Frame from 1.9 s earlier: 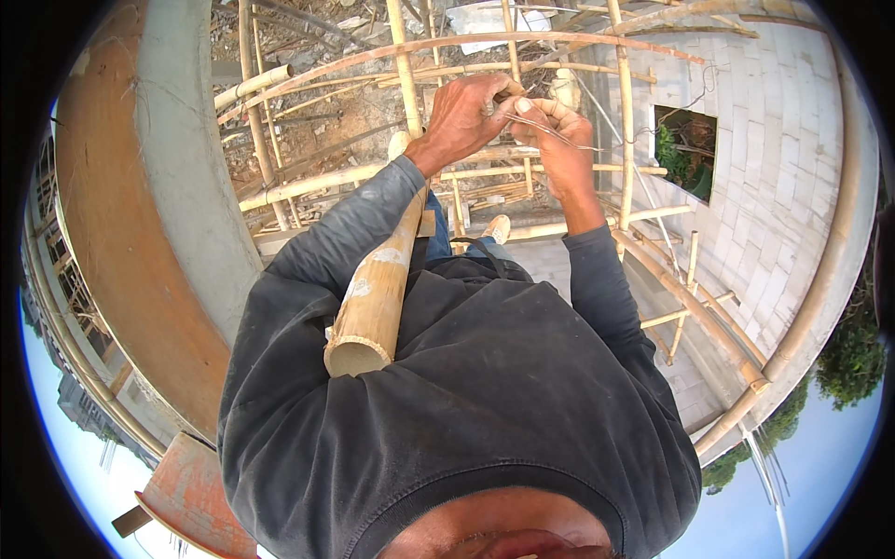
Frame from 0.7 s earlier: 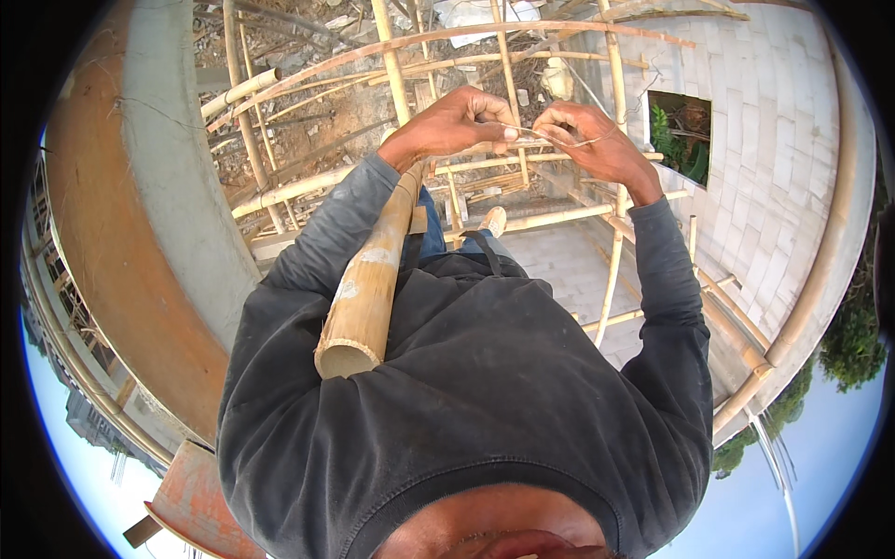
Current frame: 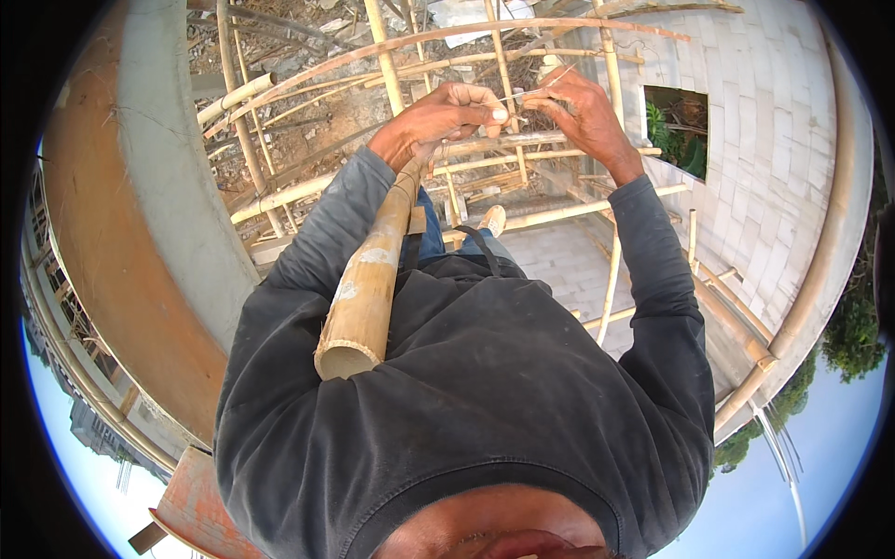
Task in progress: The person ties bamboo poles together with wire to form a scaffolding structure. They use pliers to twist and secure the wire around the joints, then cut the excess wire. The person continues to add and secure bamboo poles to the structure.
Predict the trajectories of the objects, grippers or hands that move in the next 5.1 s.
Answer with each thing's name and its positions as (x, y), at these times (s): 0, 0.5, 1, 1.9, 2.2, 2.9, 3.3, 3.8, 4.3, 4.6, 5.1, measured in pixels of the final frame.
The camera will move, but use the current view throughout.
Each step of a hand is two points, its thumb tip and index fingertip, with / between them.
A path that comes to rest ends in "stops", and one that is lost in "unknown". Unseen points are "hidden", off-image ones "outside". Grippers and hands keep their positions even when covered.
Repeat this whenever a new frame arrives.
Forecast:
thin metal tie wire: (517, 96) (486, 84) (505, 76) (583, 90) (585, 120) (549, 98) (516, 94) (480, 126) (503, 134) (511, 127) (467, 57)
left hand: (506, 115)/(501, 122) (452, 44)/(455, 49) (382, 36)/(339, 37) (447, 112)/(443, 142) (434, 127)/(431, 145) (407, 91)/(421, 98) (381, 87)/(388, 83) (306, 108)/(309, 103) (324, 117)/(316, 115) (339, 97)/(328, 92) (455, 63)/(451, 48)
right hand: (536, 107)/(532, 96) (517, 120)/(519, 115) (608, 122)/(611, 125) (758, 106)/(753, 114) (776, 144)/(773, 150) (694, 97)/(691, 104) (660, 99)/(657, 105) (687, 155)/(682, 159) (704, 181)/(702, 183) (713, 186)/(708, 189) (482, 59)/(474, 53)

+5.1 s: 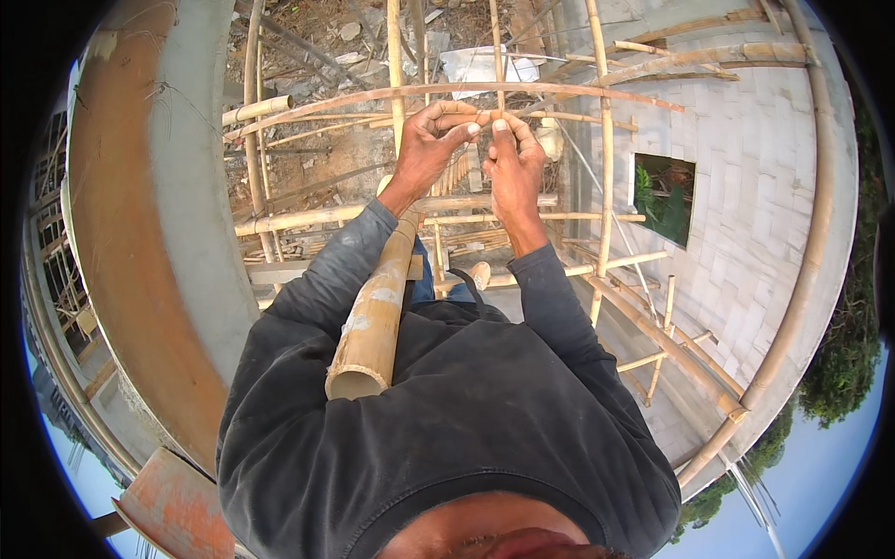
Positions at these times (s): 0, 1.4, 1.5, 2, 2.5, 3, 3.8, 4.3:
thin metal tie wire: (487, 122) (655, 182) (648, 165) (595, 140) (596, 118) (569, 130) (513, 156) (534, 207)
left hand: (475, 126)/(473, 111) (474, 175)/(484, 189) (482, 165)/(490, 186) (508, 177)/(502, 196) (526, 186)/(530, 183) (474, 138)/(490, 137) (473, 149)/(462, 170) (449, 162)/(450, 172)
right hand: (500, 126)/(493, 119) (685, 124)/(683, 115) (693, 114)/(690, 104) (688, 105)/(685, 95) (705, 78)/(694, 76) (563, 61)/(559, 75) (543, 184)/(548, 163) (569, 249)/(564, 227)

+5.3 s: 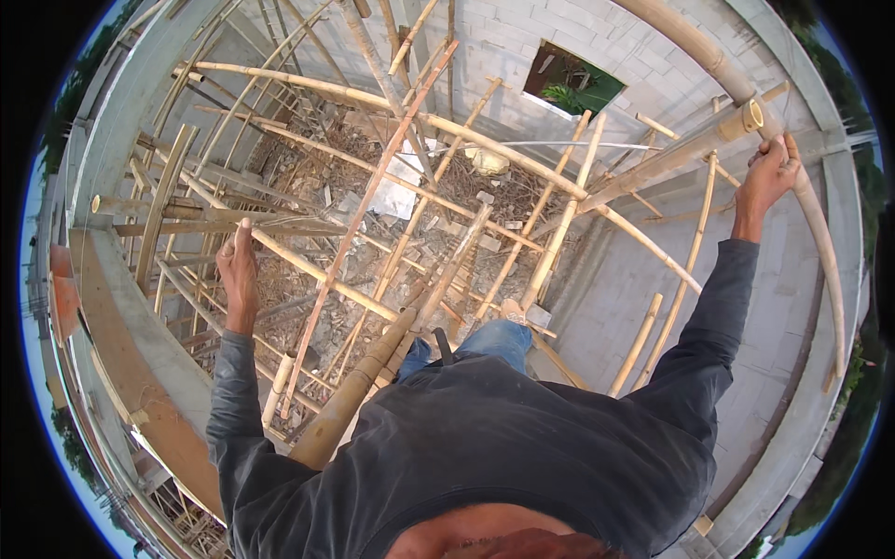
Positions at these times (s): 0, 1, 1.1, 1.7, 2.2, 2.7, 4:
thin metal tie wire: (769, 119) outside outside (669, 12) (697, 8) hidden (267, 420)
left hand: (244, 220)/(245, 256) outside outside outside outside (316, 328)/(310, 307) (265, 435)/(260, 415)
right hand: (776, 136)/(774, 129) (746, 75)/(749, 77) (738, 66)/(739, 68) (743, 70)/(746, 73) (744, 72)/(746, 74) (740, 60)/(740, 65) (271, 410)/(283, 414)

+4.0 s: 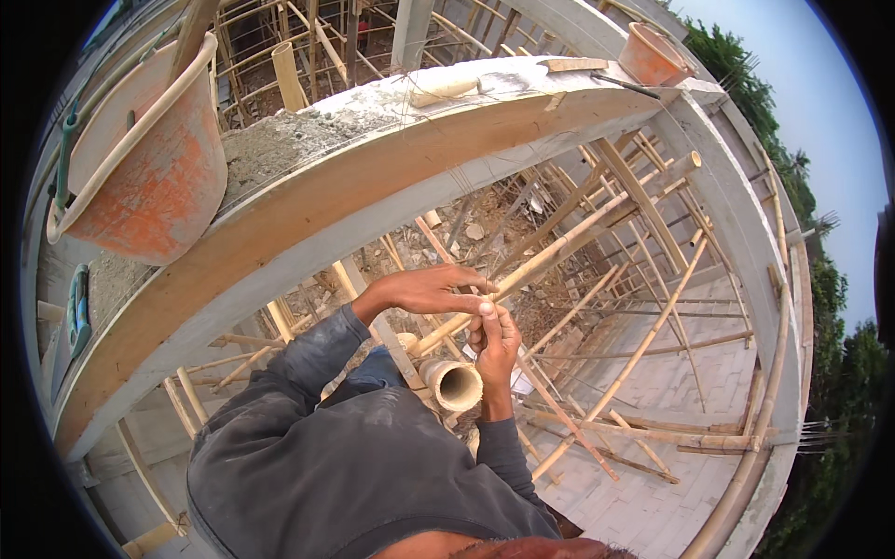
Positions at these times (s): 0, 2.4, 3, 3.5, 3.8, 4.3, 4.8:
thin metal tie wire: (487, 300) (560, 275) (510, 330) (538, 339) (512, 553) outside outside
long-handled metal pliers: (625, 85) hidden (575, 357) (568, 407) (544, 427) (552, 544) outside
right hand: (491, 310)/(477, 314) (502, 341)/(473, 335) (499, 350)/(474, 346) (518, 392)/(507, 377) outside/(499, 553) outside outside

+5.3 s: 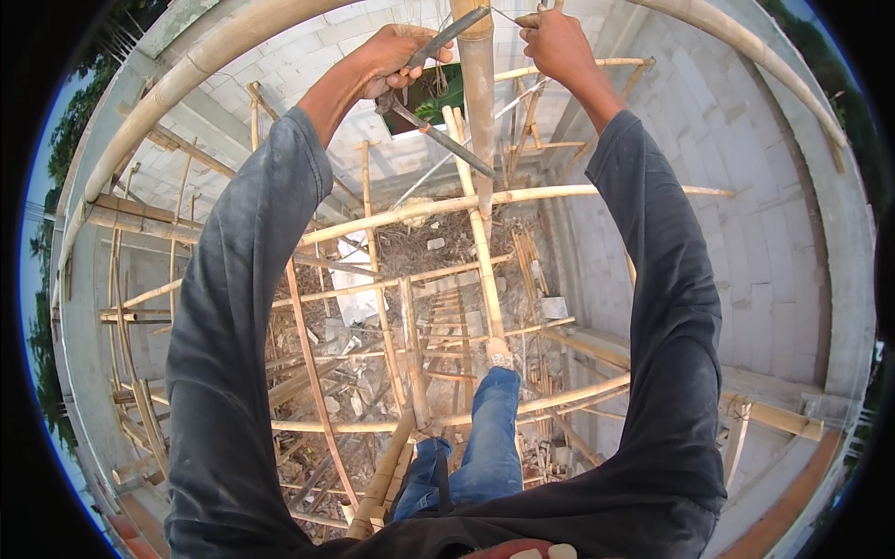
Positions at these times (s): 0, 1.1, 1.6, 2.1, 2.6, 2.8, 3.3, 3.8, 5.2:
thin metal tie wire: (506, 17) (478, 38) (479, 37) (477, 32) (493, 25) (479, 37) (490, 31) (473, 36) (462, 30)
long-handled metal pliers: (415, 87) (435, 78) (449, 81) (451, 83) (465, 76) (454, 84) (448, 90) (408, 83) (406, 57)
left hand: (436, 43)/(442, 52) (438, 33)/(458, 41) (458, 33)/(477, 44) (461, 36)/(483, 52) (462, 31)/(481, 42) (461, 33)/(479, 44) (466, 39)/(485, 48) (416, 34)/(433, 44) outside/(436, 7)
right hand: (521, 28)/(518, 22) (484, 34)/(490, 28) (484, 41)/(479, 46) outside/(477, 4) (501, 0)/(504, 10) (492, 32)/(502, 27) (506, 36)/(500, 23) (481, 45)/(490, 35) (485, 35)/(489, 2)

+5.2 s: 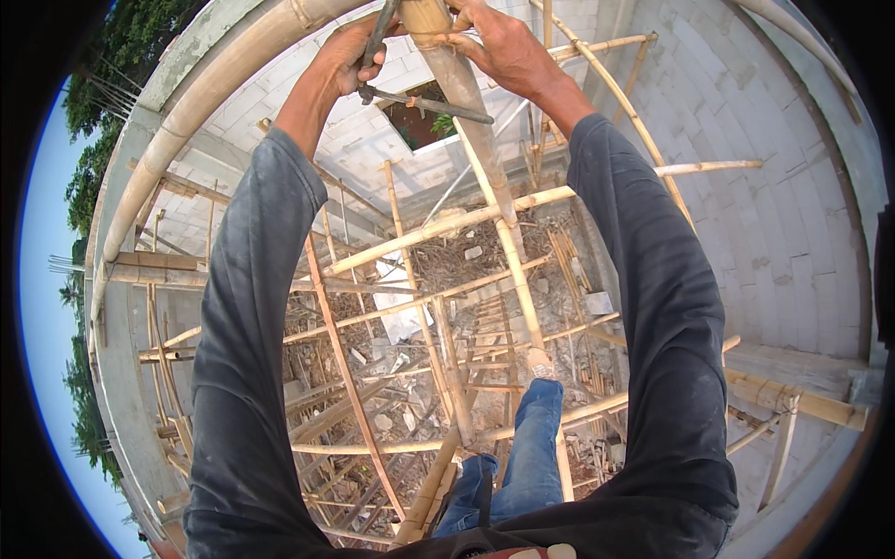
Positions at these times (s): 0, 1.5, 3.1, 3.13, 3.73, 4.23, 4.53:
thin metal tie wire: (431, 38) (444, 41) (444, 41) (444, 41) (451, 37) (441, 37) (443, 40)
long-handled metal pliers: (385, 77) (420, 145) (537, 63) (534, 60) (552, 55) (549, 85) (538, 52)
left hand: (390, 9)/(404, 19) (415, 68)/(410, 92) outside outside outside outside (396, 16)/outside
right hand: (456, 38)/(453, 2) (425, 237)/(429, 195) (541, 71)/(547, 69) (536, 69)/(546, 72) (581, 98)/(597, 75) (558, 129)/(575, 121) (581, 85)/(594, 65)

